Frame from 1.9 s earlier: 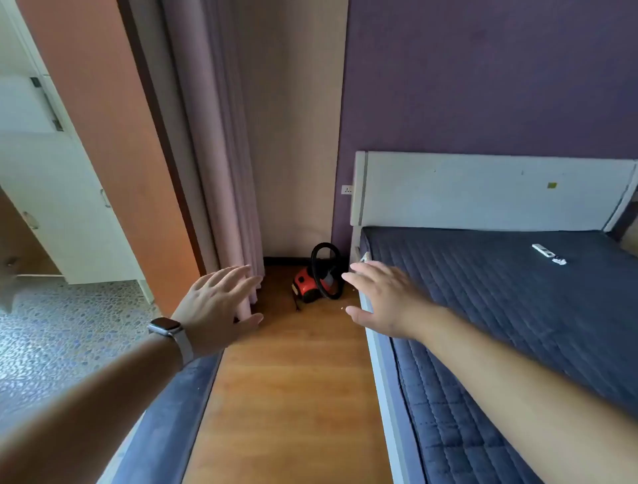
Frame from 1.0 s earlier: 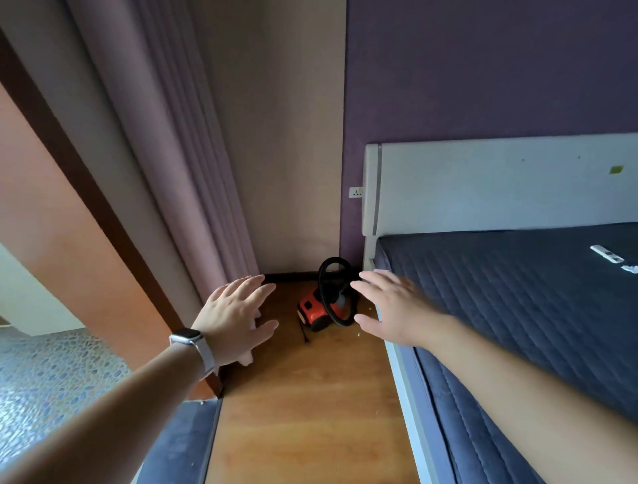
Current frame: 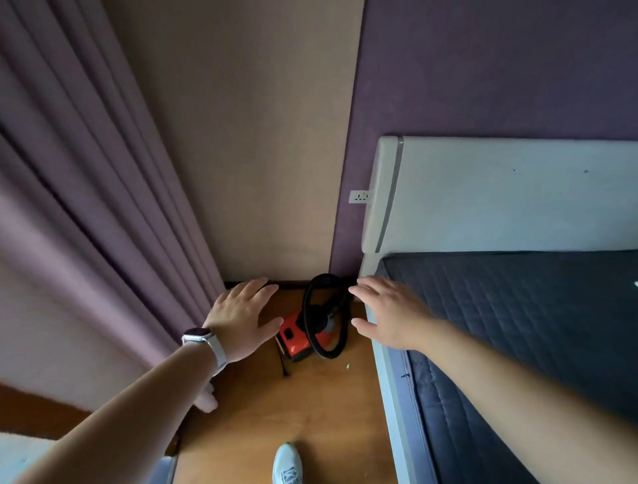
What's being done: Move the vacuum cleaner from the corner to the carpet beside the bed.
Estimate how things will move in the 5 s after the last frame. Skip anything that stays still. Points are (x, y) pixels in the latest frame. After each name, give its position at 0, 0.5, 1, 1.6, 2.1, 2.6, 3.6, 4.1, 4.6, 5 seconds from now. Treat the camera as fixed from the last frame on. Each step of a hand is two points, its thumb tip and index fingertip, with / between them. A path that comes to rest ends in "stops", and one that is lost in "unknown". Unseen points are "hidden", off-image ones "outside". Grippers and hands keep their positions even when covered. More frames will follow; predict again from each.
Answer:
red and black vacuum cleaner: (306, 330) (306, 330) (306, 330) (306, 330) (303, 331) (305, 332) (297, 329) (273, 312) (258, 307) (251, 306)
left hand: (283, 313)/(276, 278) (283, 271)/(278, 251) (302, 272)/(295, 265) (299, 317)/(294, 311) (303, 325)/(304, 319) (313, 319)/(309, 316) (308, 306)/(301, 309) (286, 274)/(278, 280) (268, 257)/(256, 259) (256, 246)/(238, 246)
right hand: (353, 316)/(350, 283) (332, 267)/(333, 249) (335, 271)/(333, 261) (318, 323)/(320, 317) (306, 342)/(312, 331) (319, 320)/(321, 314) (319, 299)/(322, 297) (307, 278)/(312, 276) (292, 251)/(296, 245) (276, 238)/(275, 228)

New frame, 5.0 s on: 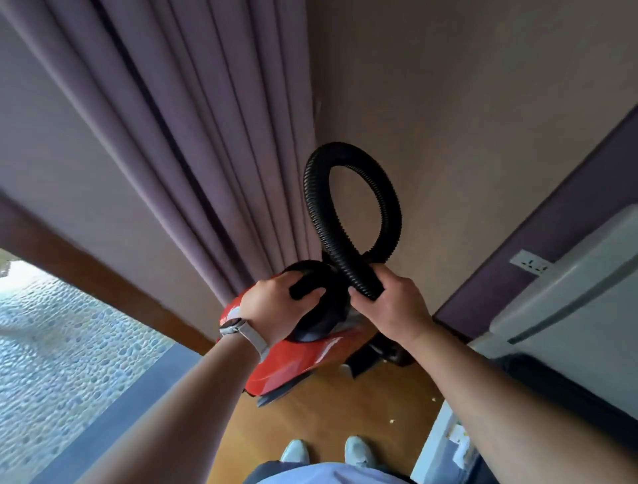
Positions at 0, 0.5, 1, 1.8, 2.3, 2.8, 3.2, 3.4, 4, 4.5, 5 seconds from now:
red and black vacuum cleaner: (299, 329) (217, 413) outside hidden hidden hidden hidden hidden hidden hidden hidden
left hand: (320, 287)/(307, 271) (217, 347)/(194, 334) outside unknown
right hand: (350, 291)/(358, 275) (255, 325)/(261, 307) outside unknown

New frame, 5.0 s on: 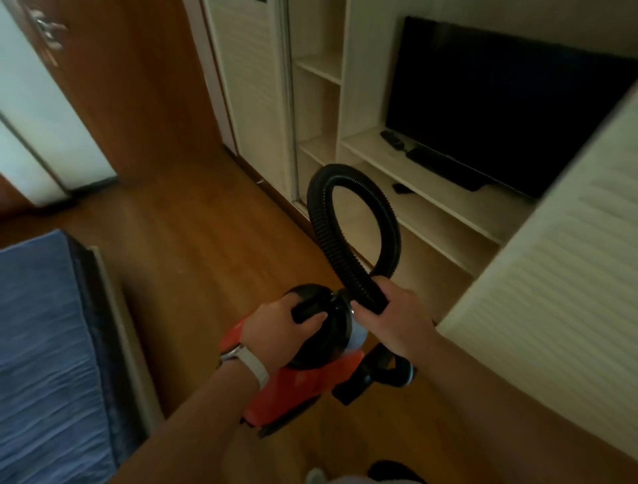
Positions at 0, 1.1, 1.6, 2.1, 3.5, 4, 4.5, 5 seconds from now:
red and black vacuum cleaner: (299, 359) (219, 182) (149, 146) (102, 129) outside outside outside outside
left hand: (323, 310)/(308, 298) (217, 154)/(207, 158) (150, 125)/(143, 132) (96, 109)/(91, 117) outside outside outside outside
right hand: (351, 306)/(357, 300) (231, 144)/(232, 138) (164, 115)/(165, 111) (114, 102)/(119, 102) outside outside outside outside

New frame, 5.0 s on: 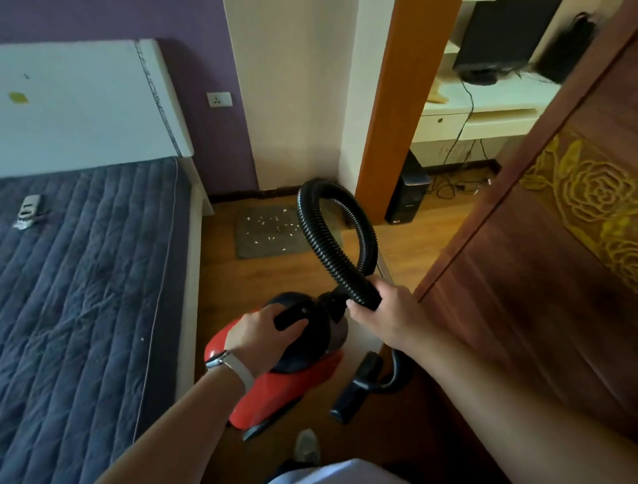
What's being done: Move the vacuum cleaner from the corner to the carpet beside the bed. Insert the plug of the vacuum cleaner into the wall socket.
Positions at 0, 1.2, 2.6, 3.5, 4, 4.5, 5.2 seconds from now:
red and black vacuum cleaner: (282, 361) (251, 187) (235, 235) (247, 264) (244, 270) (243, 270) (248, 261)
left hand: (304, 318)/(292, 318) (253, 163)/(244, 174) (238, 229)/(234, 235) (246, 254)/(243, 256) (242, 268)/(236, 268) (235, 281)/(228, 281) (231, 293)/(229, 288)
right hand: (350, 302)/(356, 293) (274, 153)/(274, 150) (250, 216)/(251, 214) (248, 252)/(243, 244) (243, 262)/(238, 260) (237, 268)/(239, 262) (248, 251)/(248, 248)

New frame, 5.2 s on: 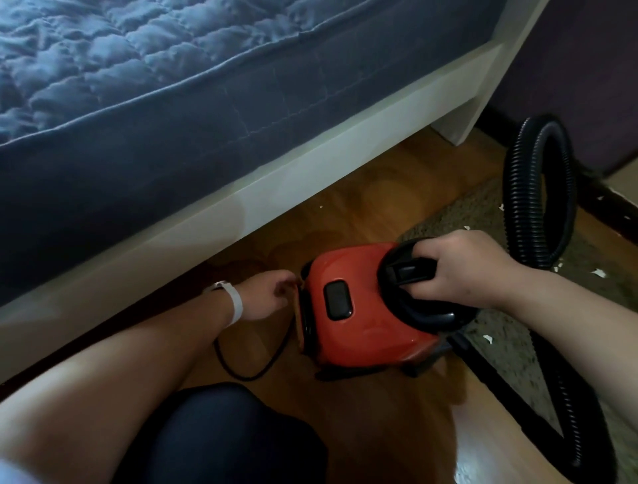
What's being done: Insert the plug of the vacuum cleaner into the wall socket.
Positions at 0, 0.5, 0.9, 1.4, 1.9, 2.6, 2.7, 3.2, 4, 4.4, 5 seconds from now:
red and black vacuum cleaner: (377, 304) (388, 304) (387, 297) (399, 295) (399, 285) (395, 287) (389, 287) (365, 290) stops
black power plug with cord: hidden hidden hidden hidden (223, 332) (200, 355) (197, 356) (192, 354) (252, 305) (288, 280) (388, 179)
left hand: (286, 299)/(301, 283) (294, 296)/(306, 295) (292, 274)/(297, 279) (309, 298)/(308, 303) (267, 243)/(269, 257) (276, 280)/(255, 296) (259, 269)/(238, 284) (230, 250)/(217, 271) (323, 225)/(314, 239) (306, 198)/(308, 236) (380, 223)/(374, 246)
right hand: (405, 284)/(419, 277) (422, 286)/(441, 278) (425, 277)/(438, 269) (420, 271)/(432, 262) (426, 263)/(437, 255) (408, 263)/(425, 257) (399, 264)/(416, 257) (372, 272)/(386, 266) (308, 254)/(319, 261) (351, 223)/(379, 245) (376, 201)/(377, 233)

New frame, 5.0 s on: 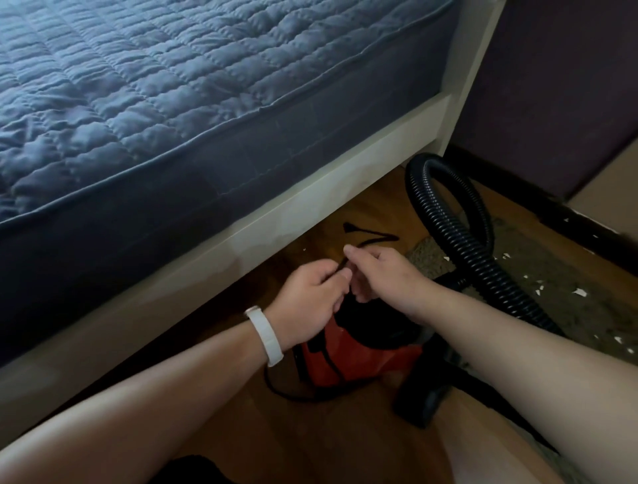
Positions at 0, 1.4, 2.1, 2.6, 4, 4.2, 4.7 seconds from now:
black power plug with cord: (350, 228) (335, 136) outside hidden outside outside outside
left hand: (347, 269)/(342, 292) (348, 156)/(365, 160) (346, 24)/(377, 43) unknown
right hand: (342, 248)/(347, 279) (362, 241)/(371, 265) (358, 118)/(371, 129) unknown

